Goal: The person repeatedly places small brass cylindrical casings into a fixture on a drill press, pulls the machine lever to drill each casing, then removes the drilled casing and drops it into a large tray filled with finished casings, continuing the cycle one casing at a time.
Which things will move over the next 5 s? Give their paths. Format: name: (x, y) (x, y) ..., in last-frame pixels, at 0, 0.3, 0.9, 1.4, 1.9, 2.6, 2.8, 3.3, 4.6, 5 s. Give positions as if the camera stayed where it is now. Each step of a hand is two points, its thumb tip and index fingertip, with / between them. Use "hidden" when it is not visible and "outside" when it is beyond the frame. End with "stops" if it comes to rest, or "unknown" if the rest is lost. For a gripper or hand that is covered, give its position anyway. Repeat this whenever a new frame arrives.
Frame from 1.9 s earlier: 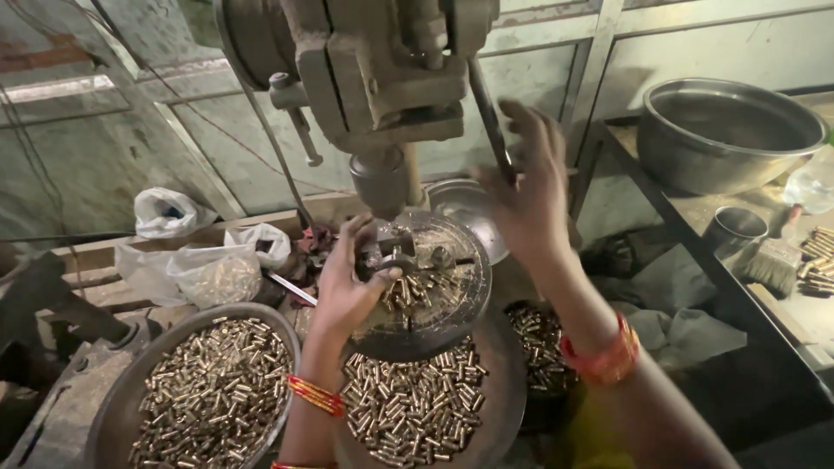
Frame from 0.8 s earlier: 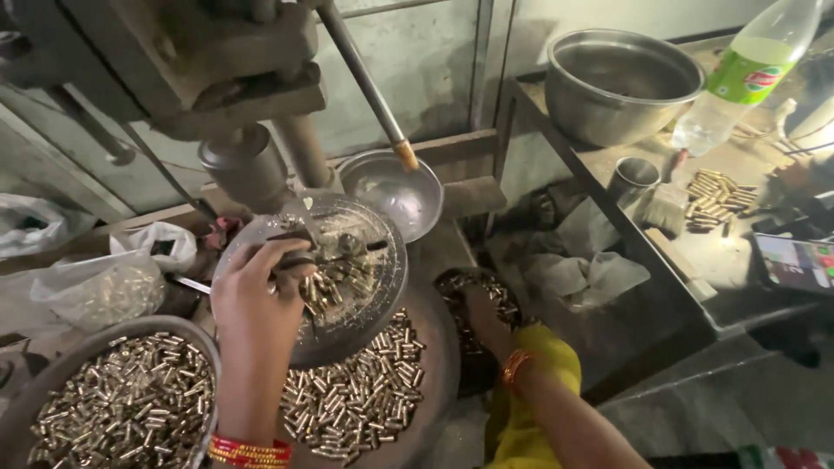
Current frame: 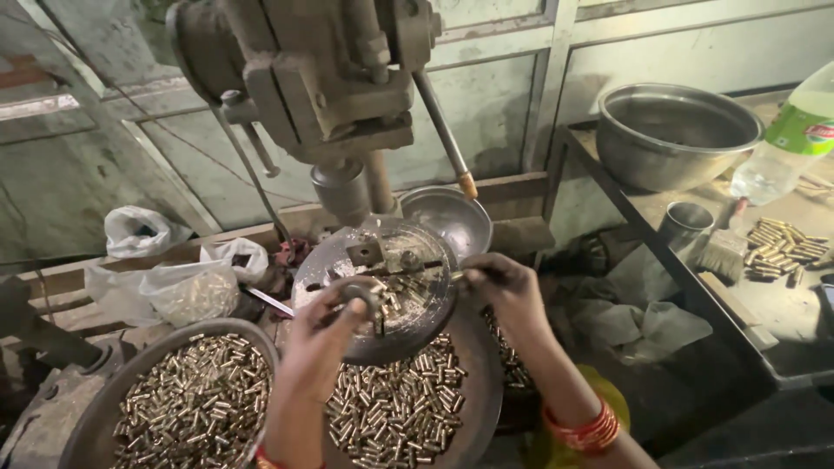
round dark metal casing holder: (354, 298) (389, 302) (369, 270) (372, 275) (365, 263) (371, 266) (367, 264) (341, 307) (279, 325) (299, 317)
drill press lever with orange tip: (444, 133) (444, 133) (444, 133) (455, 88) (455, 131) stops
handful of brass casings: (397, 294) (397, 294) (397, 294) (397, 294) (397, 294) (397, 294) (397, 294) (397, 294) (362, 294) (337, 309)
small brass casing: (457, 276) (409, 289) (372, 255) (374, 260) hidden hidden hidden hidden hidden hidden
left hand: (365, 304)/(370, 285) (387, 302)/(399, 282) (365, 273)/(354, 248) (375, 281)/(339, 226) (372, 273)/(357, 246) (382, 268)/(378, 245) (379, 269)/(374, 246) (355, 315)/(343, 294) (274, 322)/(274, 316) (291, 313)/(291, 304)
right hand: (470, 276)/(465, 268) (421, 286)/(416, 277) (453, 268)/(444, 250) (439, 98)/(448, 70) (464, 230)/(468, 230) (506, 342)/(504, 338) (508, 343)/(507, 340) (491, 345)/(492, 344) (390, 287)/(380, 267) (362, 294)/(346, 276)

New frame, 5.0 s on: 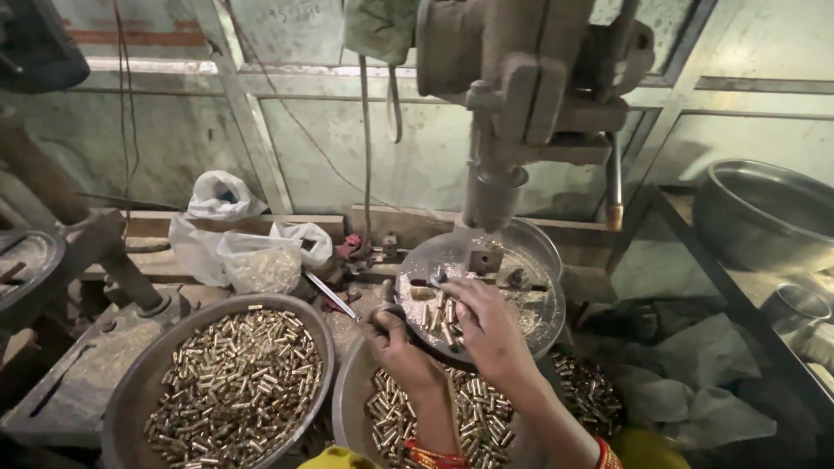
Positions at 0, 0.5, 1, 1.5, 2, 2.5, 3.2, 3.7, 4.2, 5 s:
round dark metal casing holder: (388, 317) (390, 317) (386, 323) (377, 327) (392, 346) (401, 352) (404, 372) (406, 385) (416, 393) (465, 412)
handful of brass casings: (440, 317) (413, 310) (405, 337) (404, 345) hidden hidden hidden hidden hidden hidden
left hand: (382, 310)/(383, 302) (381, 311)/(385, 302) (378, 322)/(378, 310) (380, 330)/(378, 320) (402, 338)/(402, 336) (406, 344)/(406, 342) (408, 372)/(400, 369) (422, 383)/(414, 368) (426, 395)/(420, 383) (470, 412)/(477, 399)
right hand: (460, 309)/(446, 287) (433, 307)/(420, 280) (410, 330)/(384, 303) (417, 350)/(392, 317) (501, 466)/(479, 444) (591, 429)/(585, 401) (565, 386)/(566, 370) (555, 383)/(556, 373) (565, 371)/(561, 361) (519, 418)/(514, 405)

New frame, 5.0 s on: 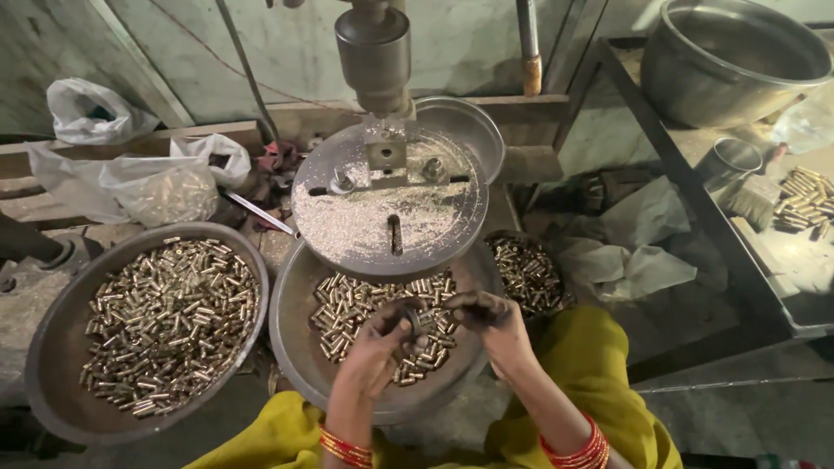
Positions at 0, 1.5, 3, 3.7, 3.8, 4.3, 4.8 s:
round dark metal casing holder: (404, 320) (382, 187) (378, 187) (395, 229) (394, 231) (382, 234) (363, 196)
small brass casing: (439, 310) (387, 171) hidden hidden hidden hidden hidden
small brass casing: hidden hidden hidden (438, 215) (430, 217) (409, 227) (380, 172)
left hand: (409, 320)/(416, 306) (378, 191)/(346, 134) (391, 196)/(388, 168) (401, 232)/(410, 214) (397, 231)/(409, 210) (390, 242)/(396, 216) (375, 205)/(369, 177)
right hand: (457, 318)/(450, 307) (501, 283)/(493, 261) (497, 282)/(496, 280) (457, 212)/(451, 203) (449, 216)/(441, 206) (451, 219)/(436, 208) (457, 226)/(442, 199)

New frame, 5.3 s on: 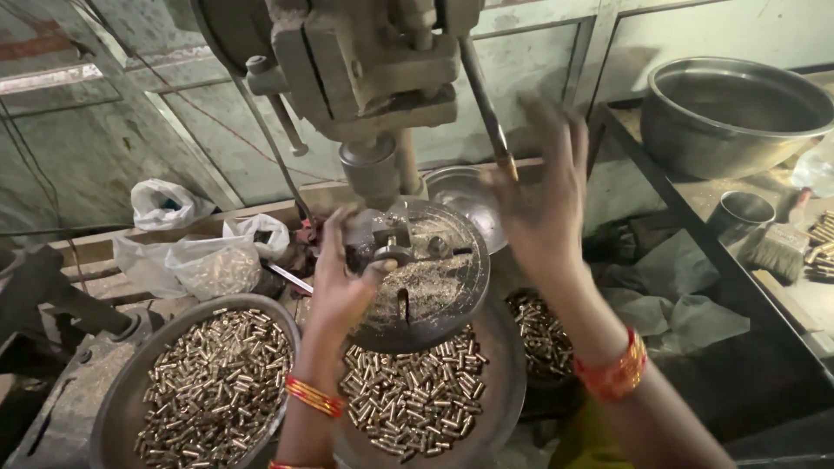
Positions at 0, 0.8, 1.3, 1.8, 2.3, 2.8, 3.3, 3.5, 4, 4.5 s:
round dark metal casing holder: (390, 257) (389, 245) (389, 258) (365, 277) (393, 286) (393, 294) (384, 253) (387, 252) (394, 266) (385, 249)
drill press lever with orange tip: (487, 107) (487, 100) (479, 103) (479, 103) (479, 103) (479, 103) (479, 103) (479, 103) (503, 65) (476, 103)
small brass casing: hidden hidden hidden (496, 258) (412, 274) (409, 280) (386, 236) (391, 237) (397, 252) hidden
left hand: (387, 267)/(351, 204) (389, 257)/(366, 222) (391, 266)/(394, 240) (382, 285)/(378, 266) (392, 288)/(393, 273) (392, 293)/(394, 279) (375, 263)/(381, 238) (383, 256)/(350, 207) (404, 263)/(365, 215) (388, 258)/(381, 228)
right hand: (482, 168)/(517, 109) (482, 174)/(484, 163) (506, 318)/(500, 306) (513, 257)/(510, 248) (443, 278)/(425, 260) (437, 282)/(416, 266) (480, 302)/(440, 276) (493, 219)/(497, 195) (468, 66)/(482, 29) (495, 246)/(498, 233)

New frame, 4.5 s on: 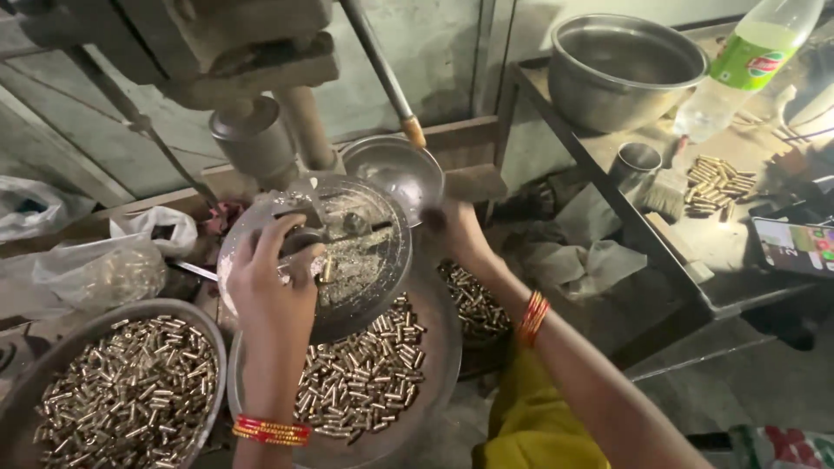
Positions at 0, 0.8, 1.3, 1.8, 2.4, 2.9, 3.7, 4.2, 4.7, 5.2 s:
round dark metal casing holder: (302, 241) (275, 281) (321, 284) (289, 256) (303, 249) (301, 238) (296, 271) (321, 274) (292, 249) (301, 248)
drill press lever with orange tip: (382, 70) (382, 70) (382, 70) (382, 70) (370, 28) (377, 16) (382, 56) (382, 56) (382, 56) (362, 30)
small brass casing: hidden (435, 233) (345, 265) (303, 232) (304, 233) (303, 223) hidden hidden hidden hidden
small brass casing: hidden hidden hidden hidden hidden hidden hidden (360, 252) (300, 223) (301, 230)
left hand: (307, 251)/(293, 219) (292, 288)/(290, 263) (319, 285)/(330, 264) (305, 261)/(290, 240) (311, 257)/(261, 193) (308, 248)/(255, 202) (316, 278)/(307, 248) (325, 279)/(330, 253) (297, 254)/(291, 225) (310, 253)/(258, 189)
right hand: (428, 222)/(429, 207) (448, 237)/(443, 226) (362, 258)/(355, 246) (374, 268)/(354, 246) (379, 63)/(383, 3) (378, 54)/(386, 20) (465, 273)/(460, 263) (377, 246)/(372, 236) (359, 246)/(348, 218) (355, 66)/outside

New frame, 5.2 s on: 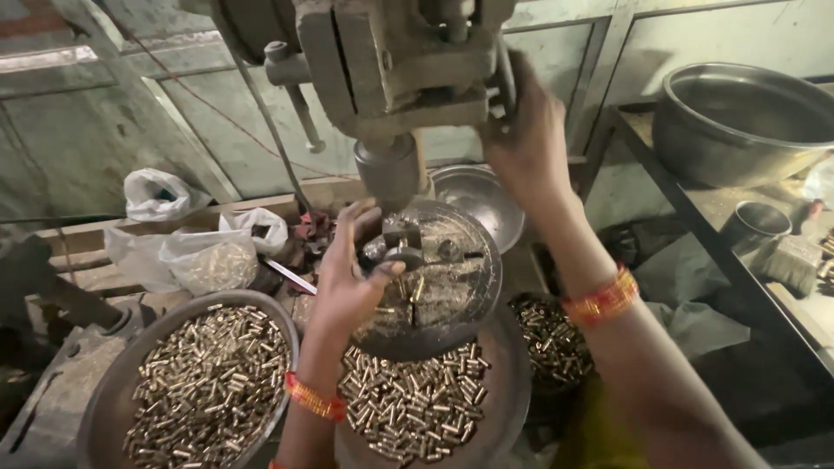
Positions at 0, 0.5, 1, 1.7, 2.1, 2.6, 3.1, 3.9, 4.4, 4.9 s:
round dark metal casing holder: (397, 261) (399, 252) (398, 255) (371, 276) (411, 291) (398, 253) (403, 250) (400, 242) (398, 260) (397, 287)
drill press lever with orange tip: (504, 78) (511, 55) (515, 92) (515, 92) (515, 92) (515, 92) (512, 62) (513, 89) stops
small brass casing: hidden hidden hidden (508, 251) (435, 276) (405, 233) (407, 235) hidden hidden hidden
left hand: (405, 267)/(370, 203) (394, 261)/(367, 207) (412, 261)/(404, 236) (388, 287)/(390, 262) (414, 296)/(423, 270) (397, 262)/(396, 238) (413, 254)/(373, 194) (408, 250)/(407, 223) (407, 269)/(410, 241) (409, 293)/(419, 271)
right hand: (479, 105)/(506, 48) (491, 72)/(501, 47) (527, 313)/(526, 304) (517, 257)/(512, 243) (449, 267)/(445, 264) (461, 265)/(456, 243) (493, 90)/(513, 35) (534, 272)/(532, 267) (527, 294)/(527, 286) (463, 269)/(459, 256)

